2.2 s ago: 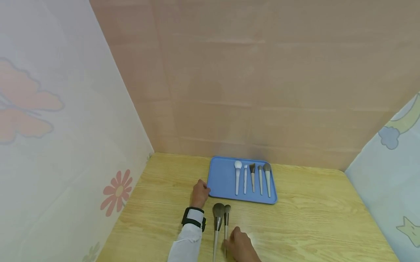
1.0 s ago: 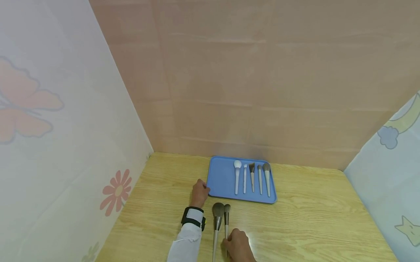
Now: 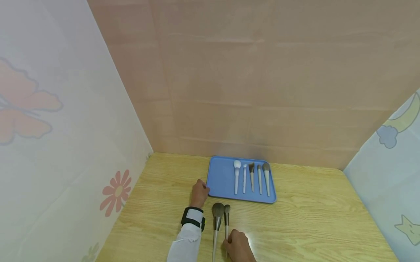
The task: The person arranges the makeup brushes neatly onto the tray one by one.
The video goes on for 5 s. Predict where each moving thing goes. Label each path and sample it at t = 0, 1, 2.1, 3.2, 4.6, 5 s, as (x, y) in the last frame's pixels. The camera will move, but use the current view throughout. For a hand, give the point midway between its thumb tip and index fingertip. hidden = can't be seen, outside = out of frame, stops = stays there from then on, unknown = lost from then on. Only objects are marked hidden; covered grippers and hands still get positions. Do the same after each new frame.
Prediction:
slim makeup brush with small dark head: (226, 229) (229, 221) (231, 201) (231, 180) (229, 172) (229, 173)
right hand: (231, 247) (233, 240) (235, 219) (234, 196) (233, 187) (233, 186)

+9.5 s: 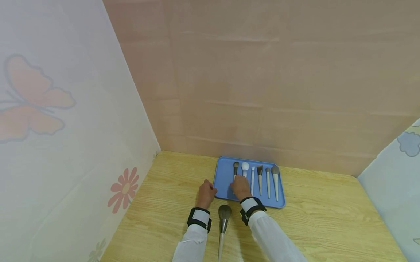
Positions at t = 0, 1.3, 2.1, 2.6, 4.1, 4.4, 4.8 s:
right hand: (237, 185) (239, 193) (234, 217) (229, 236) (224, 256) (224, 255) (228, 254)

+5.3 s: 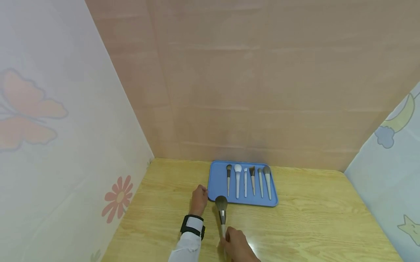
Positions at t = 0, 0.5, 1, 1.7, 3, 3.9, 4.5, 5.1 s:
large powder brush with dark bristles: (223, 225) (223, 216) (225, 206) (225, 192) (223, 178) (221, 175) stops
right hand: (226, 244) (226, 236) (228, 224) (228, 208) (226, 191) (225, 189) (222, 189) (221, 189)

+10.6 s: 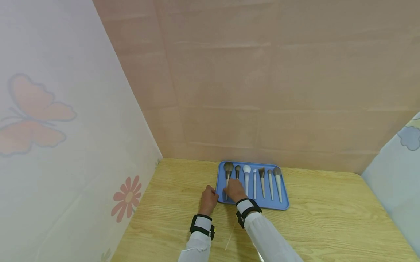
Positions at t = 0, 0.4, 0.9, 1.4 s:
right hand: (230, 190) (229, 190) (235, 189) (242, 189)

